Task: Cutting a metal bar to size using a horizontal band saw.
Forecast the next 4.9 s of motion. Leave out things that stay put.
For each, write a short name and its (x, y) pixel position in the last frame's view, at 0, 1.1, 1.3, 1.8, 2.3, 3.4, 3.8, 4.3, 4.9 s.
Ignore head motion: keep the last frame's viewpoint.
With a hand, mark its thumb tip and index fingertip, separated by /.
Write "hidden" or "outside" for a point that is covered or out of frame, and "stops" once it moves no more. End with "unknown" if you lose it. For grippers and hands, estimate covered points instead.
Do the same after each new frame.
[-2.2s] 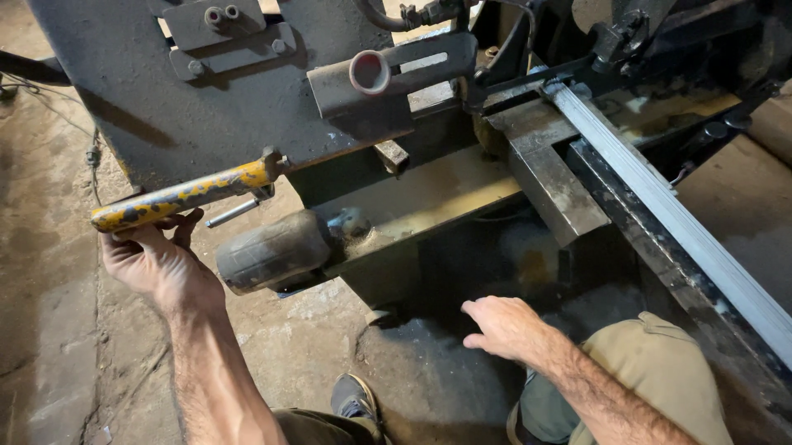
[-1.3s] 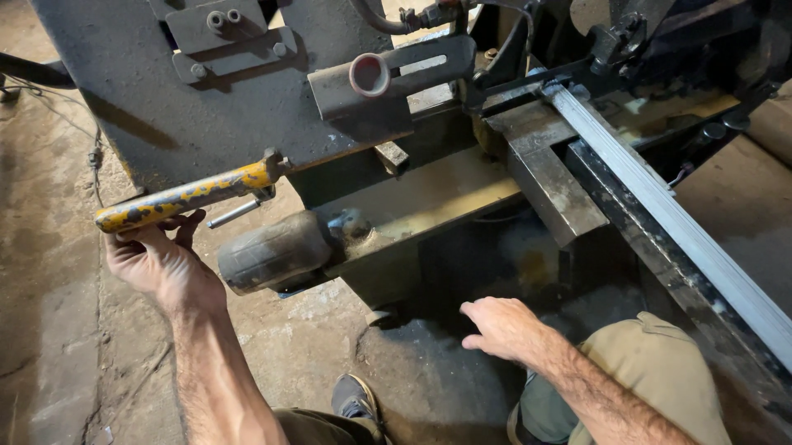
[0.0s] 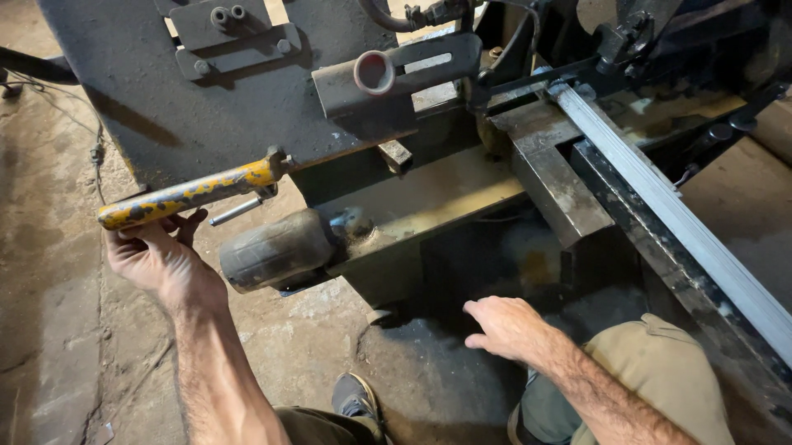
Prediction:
grey band saw head with yellow handle: (293, 93) (292, 94) (290, 93) (369, 51) (282, 31) (296, 104) (302, 100) (302, 105) (313, 108)
left hand: (131, 205)/(149, 208) (94, 247)/(136, 203) (77, 250)/(131, 213) (338, 160)/(365, 157) (258, 164)/(294, 167) (84, 225)/(122, 213) (82, 211)/(133, 210) (71, 192)/(150, 206) (92, 183)/(166, 199)
right hand: (470, 344)/(471, 311) (471, 345)/(474, 314) (469, 345)/(472, 317) (461, 355)/(472, 334) (708, 260)/(716, 255) (489, 368)/(488, 338) (491, 368)/(489, 337) (438, 226)/(435, 168) (490, 358)/(483, 310)

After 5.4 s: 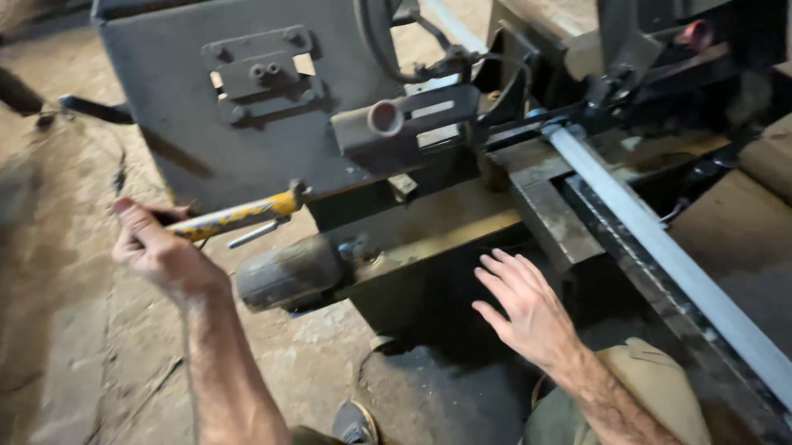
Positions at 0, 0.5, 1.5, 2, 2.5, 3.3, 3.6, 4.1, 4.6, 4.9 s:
grey band saw head with yellow handle: (316, 136) (316, 131) (300, 114) (303, 126) (310, 123) (318, 134) stops
left hand: (117, 210)/(181, 225) (119, 214)/(178, 234) (103, 220)/(162, 236) (101, 210)/(161, 230) (136, 207)/(184, 222) (128, 222)/(198, 223) (104, 225)/(197, 234) (133, 233)/(200, 234) (134, 230)/(200, 234) (140, 222)/(202, 226)
right hand: (479, 306)/(481, 271) (668, 285)/(730, 249) (743, 364)/outside (715, 359)/outside (720, 350)/outside (718, 359)/(791, 349) (727, 364)/outside (724, 353)/outside (734, 353)/outside (739, 358)/outside

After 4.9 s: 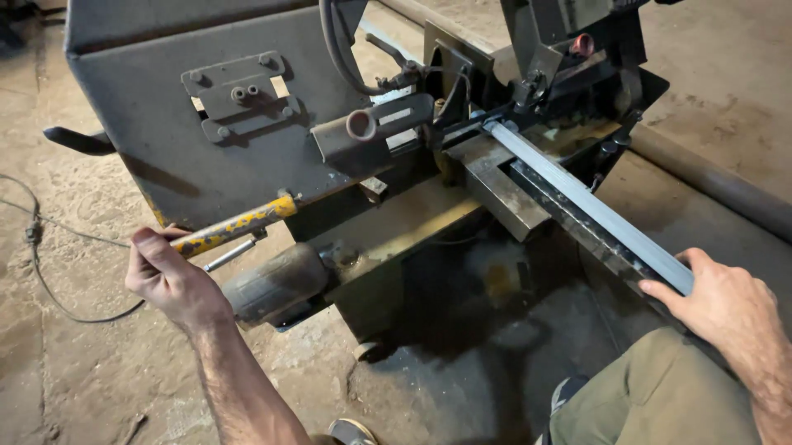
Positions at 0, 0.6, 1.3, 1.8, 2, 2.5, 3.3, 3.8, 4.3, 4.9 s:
left hand: (135, 236)/(188, 240) (136, 240)/(189, 241) (134, 237)/(187, 241) (133, 234)/(188, 240) (136, 238)/(188, 242) (132, 235)/(187, 244) (121, 240)/(188, 244) (131, 246)/(186, 241) (175, 252)/(161, 230) (172, 246)/(158, 229)
right hand: (644, 285)/(683, 267) (657, 290)/(686, 268) (666, 297)/(697, 276) (660, 293)/(697, 277) (662, 295)/(700, 279) (663, 296)/(703, 280) (666, 295)/(705, 279) (666, 295)/(704, 279) (662, 295)/(698, 279) (662, 294)/(697, 278)

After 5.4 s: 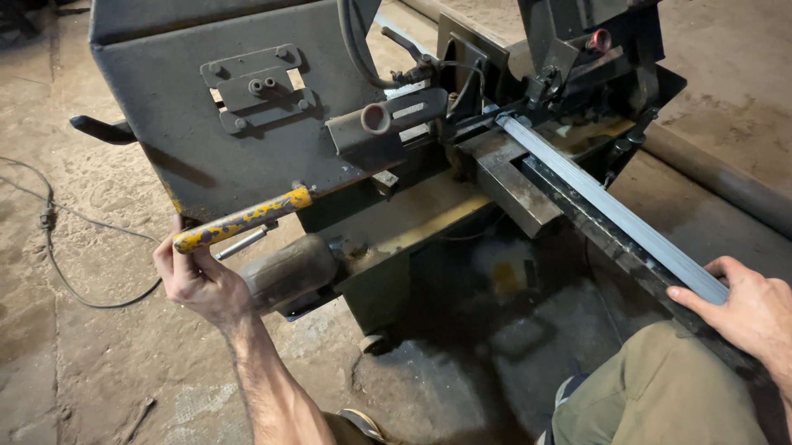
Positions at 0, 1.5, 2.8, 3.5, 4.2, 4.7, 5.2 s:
left hand: (191, 233)/(174, 215) (188, 232)/(183, 223) (198, 239)/(189, 221) (197, 240)/(189, 221) (200, 242)/(187, 221) (194, 241)/(187, 226) (190, 241)/(181, 226)

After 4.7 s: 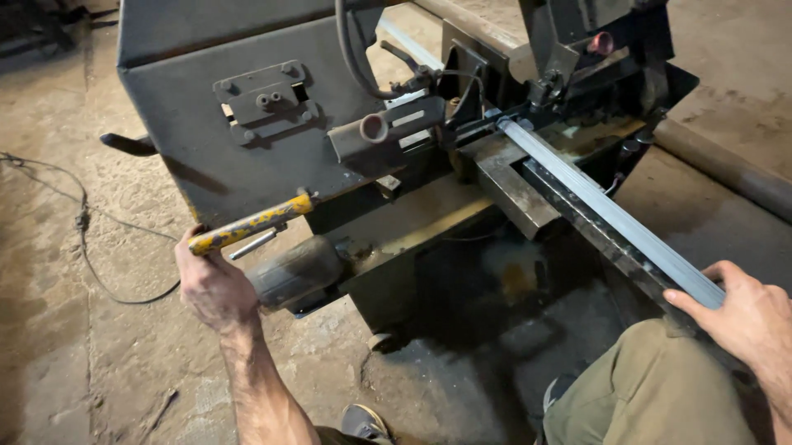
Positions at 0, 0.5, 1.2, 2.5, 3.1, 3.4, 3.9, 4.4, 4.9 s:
left hand: (208, 240)/(202, 226) (204, 240)/(196, 226) (202, 238)/(197, 226) (203, 248)/(206, 221) (195, 249)/(201, 229) (210, 246)/(211, 226) (193, 255)/(235, 240) (220, 239)/(245, 218) (236, 234)/(249, 218)

